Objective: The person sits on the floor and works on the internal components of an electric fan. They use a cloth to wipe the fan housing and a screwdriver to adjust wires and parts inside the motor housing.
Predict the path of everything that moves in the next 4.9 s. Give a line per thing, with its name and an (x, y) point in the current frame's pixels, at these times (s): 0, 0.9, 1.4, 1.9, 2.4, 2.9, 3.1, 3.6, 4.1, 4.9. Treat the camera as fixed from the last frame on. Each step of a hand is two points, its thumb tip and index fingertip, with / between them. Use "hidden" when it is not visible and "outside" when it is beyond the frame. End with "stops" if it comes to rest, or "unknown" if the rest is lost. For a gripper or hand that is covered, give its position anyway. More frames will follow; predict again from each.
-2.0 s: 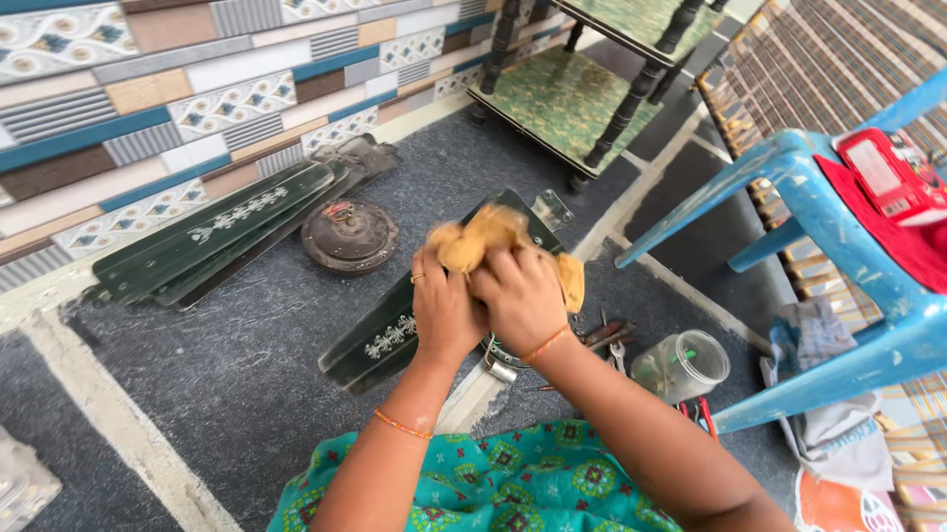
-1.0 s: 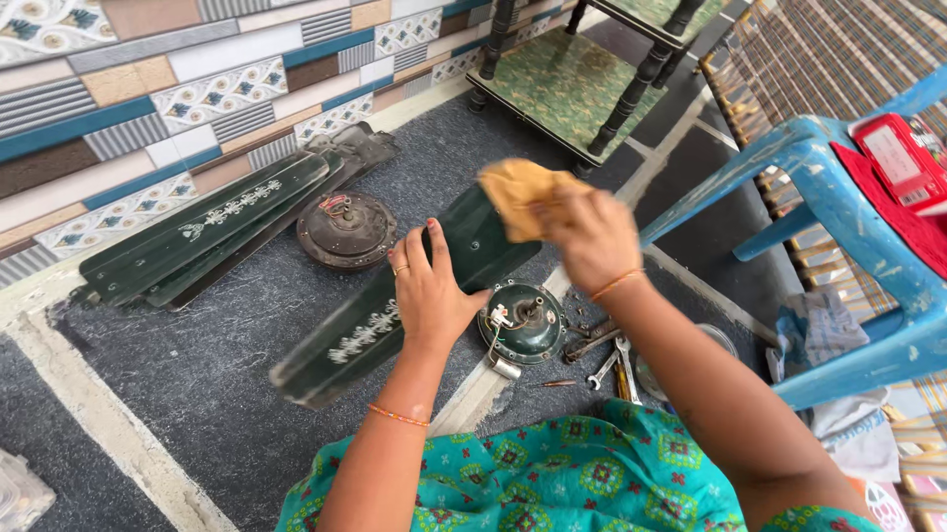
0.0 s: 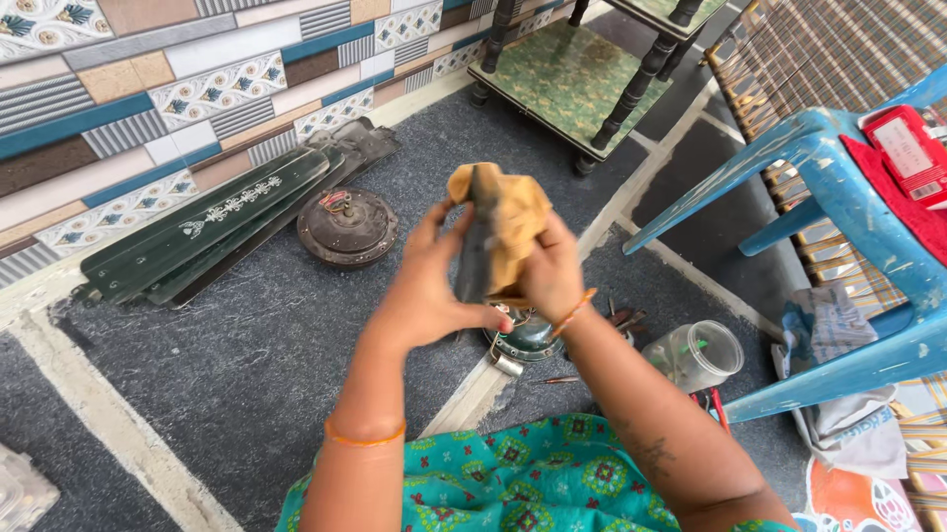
yellow cloth: (511, 222) (334, 240) (393, 262) (342, 218) (440, 292) (415, 282) (439, 296) (379, 308) (450, 352) (422, 369)
green fan blade with white pattern: (476, 244) (302, 252) (329, 265) (424, 278) (330, 276) (298, 292) (298, 299) (293, 305) (307, 305) (287, 268)
left hand: (505, 322)/(470, 206) (284, 224)/(271, 186) (227, 222)/(242, 193) (276, 225)/(287, 195) (250, 227)/(226, 207) (216, 257)/(191, 229) (210, 269)/(176, 231) (182, 282)/(142, 252) (198, 278)/(155, 245) (233, 279)/(220, 239)
right hand: (507, 227)/(504, 197) (359, 293)/(348, 276) (419, 276)/(422, 233) (340, 248)/(339, 209) (442, 277)/(448, 259) (418, 314)/(419, 284) (436, 320)/(440, 298) (386, 352)/(374, 329) (456, 361)/(453, 340) (431, 379)/(431, 331)

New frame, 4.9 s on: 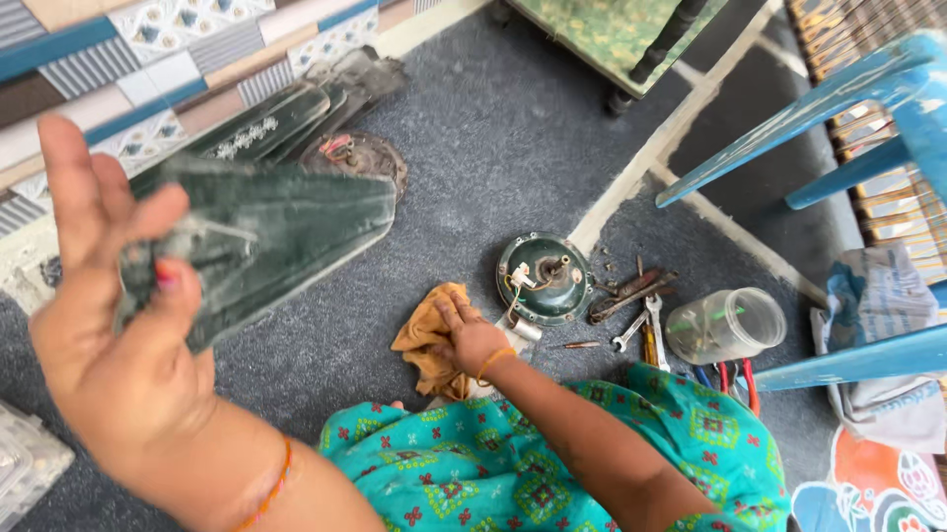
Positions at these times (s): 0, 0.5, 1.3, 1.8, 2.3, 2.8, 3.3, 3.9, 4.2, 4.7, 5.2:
green fan blade with white pattern: (274, 236) (370, 234) (378, 275) (381, 292) (340, 301) stops
white wire connector bracket: (521, 276) (521, 276) (526, 297) (528, 307) (520, 302) (525, 286) (531, 285) (542, 282) (540, 289) (532, 294) (522, 288)
silver cylindrical capacitor: (525, 330) (525, 330) (525, 330) (525, 330) (525, 330) (523, 313) (543, 300) (556, 301) (563, 302) (575, 303) (575, 303)
left hand: (191, 263)/(174, 212) (312, 236)/(310, 194) (356, 229)/(375, 215) (509, 302)/(498, 302) (467, 343)/(464, 334) (513, 329)/(492, 314) (539, 304)/(529, 303) (554, 330)/(546, 326) (555, 336)/(548, 331) (540, 318)/(525, 284) (527, 302)/(524, 286)
right hand: (438, 346)/(441, 296) (565, 275)/(587, 225) (521, 282)/(527, 271) (536, 325)/(542, 318) (536, 298)/(536, 297) (545, 282)/(542, 285) (549, 279)/(543, 281) (551, 292)/(546, 272) (549, 303)/(544, 274) (543, 299)/(548, 271) (547, 292)/(554, 278)

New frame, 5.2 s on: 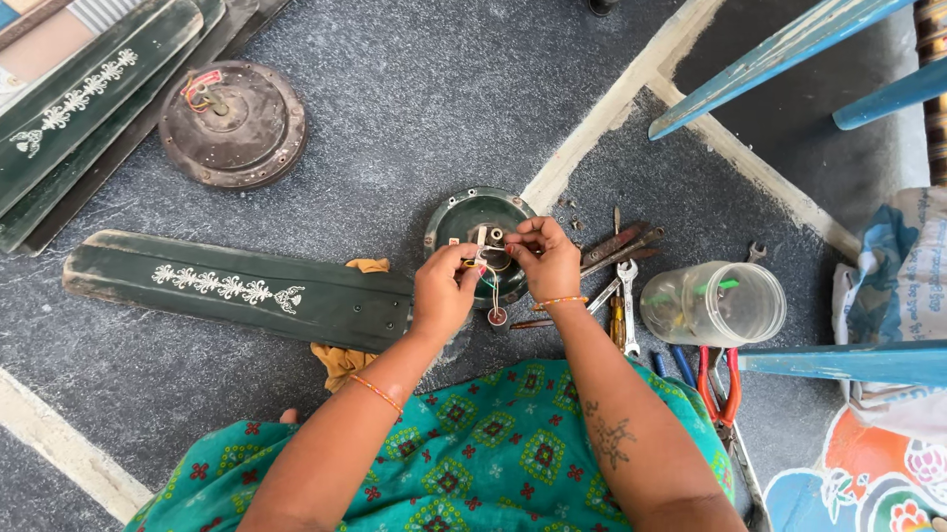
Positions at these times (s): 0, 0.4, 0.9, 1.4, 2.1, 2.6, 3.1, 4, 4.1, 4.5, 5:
white wire connector bracket: (481, 245) (484, 244) (484, 242) (487, 253) (481, 247) (483, 255) (485, 267) (494, 244) stops
left hand: (481, 268)/(476, 248) (482, 261)/(476, 252) (481, 257)/(474, 249) (495, 280)/(481, 232) (478, 273)/(476, 221) (488, 279)/(489, 227) (486, 279)/(480, 264) (496, 256)/(474, 212) (500, 261)/(493, 221) (490, 258)/(478, 217) (494, 262)/(482, 223)
right hand: (512, 248)/(520, 231) (519, 249)/(528, 221) (514, 251)/(525, 219) (514, 252)/(522, 221) (509, 248)/(519, 216) (511, 246)/(518, 226) (521, 238)/(524, 238) (513, 250)/(527, 211) (513, 245)/(528, 208) (511, 243)/(523, 212) (511, 247)/(514, 232)

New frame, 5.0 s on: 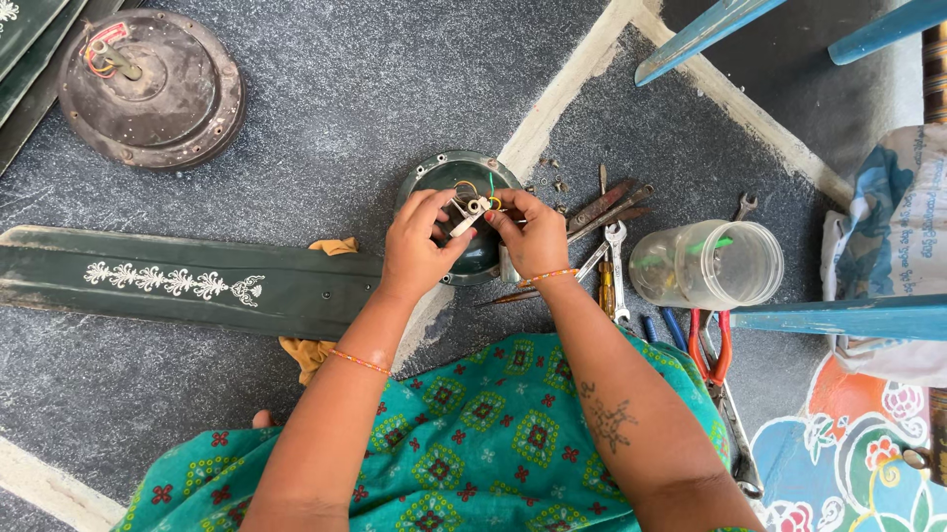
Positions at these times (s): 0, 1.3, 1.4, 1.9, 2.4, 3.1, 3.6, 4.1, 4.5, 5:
left hand: (471, 234)/(455, 192) (450, 229)/(457, 189) (448, 224)/(456, 187) (441, 201)/(441, 178) (448, 232)/(465, 192) (471, 213)/(472, 199) (477, 209)/(473, 202) (474, 212)/(475, 202) (484, 204)/(464, 207) (483, 200)/(456, 213)
right hand: (489, 216)/(492, 199) (485, 231)/(493, 218) (483, 233)/(492, 220) (472, 246)/(483, 233) (487, 241)/(498, 232) (486, 240)/(499, 231) (481, 245)/(493, 236) (484, 249)/(492, 238) (483, 248)/(492, 240) (480, 237)/(492, 230)

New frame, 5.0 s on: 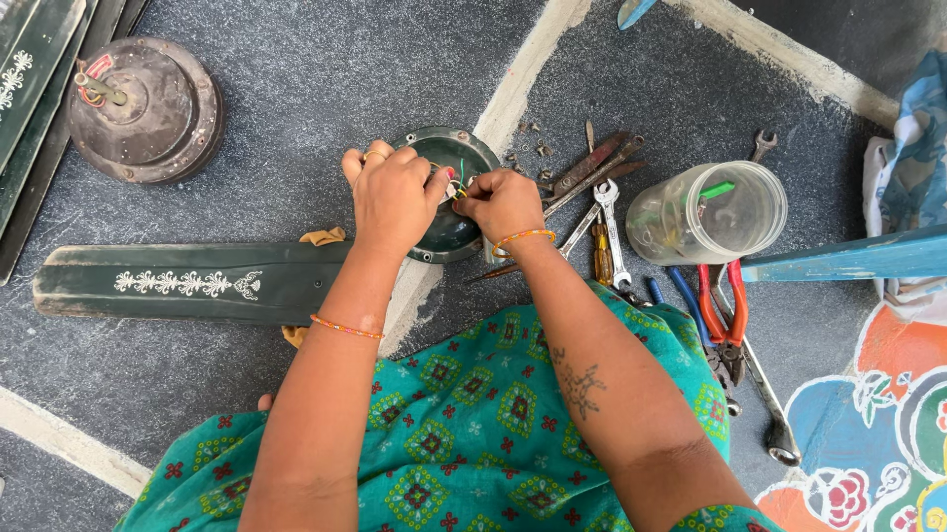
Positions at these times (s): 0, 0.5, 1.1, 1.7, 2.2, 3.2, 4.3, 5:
white wire connector bracket: (451, 189) (452, 183) (436, 196) (436, 189) stops
rusty pliers: (595, 166) (595, 166) (595, 166) (595, 166) (595, 166) (555, 197) (582, 189) (582, 189)
left hand: (447, 170)/(424, 186) (448, 171)/(430, 180) (444, 207)/(429, 170) (436, 196)/(422, 169) (434, 196)/(420, 168) (434, 197)/(417, 171) (430, 196)/(413, 169) (436, 190)/(417, 180)
right hand: (457, 208)/(469, 200) (453, 201)/(469, 198) (457, 198)/(466, 190) (552, 132)/(544, 124) (607, 98)/(603, 96) (563, 160)/(558, 152) (519, 187)/(522, 180) (453, 196)/(454, 189)

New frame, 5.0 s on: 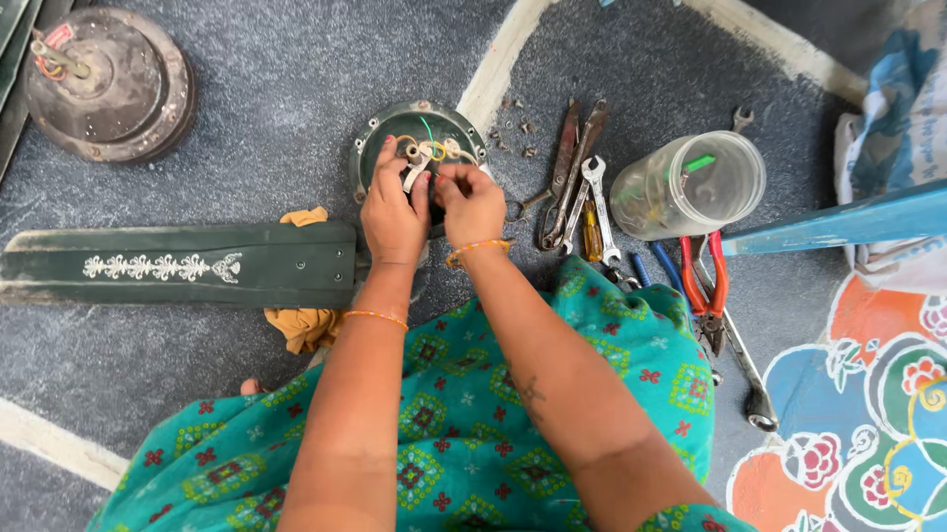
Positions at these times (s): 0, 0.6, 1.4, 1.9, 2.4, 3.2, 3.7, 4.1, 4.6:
left hand: (423, 171)/(403, 161) (424, 182)/(416, 175) (420, 184)/(415, 170) (417, 184)/(410, 171) stops
right hand: (440, 178)/(440, 171) (437, 171)/(450, 173) (434, 170)/(453, 172) (430, 169)/(448, 166) (429, 167)/(447, 164) (431, 167)/(452, 157) stops

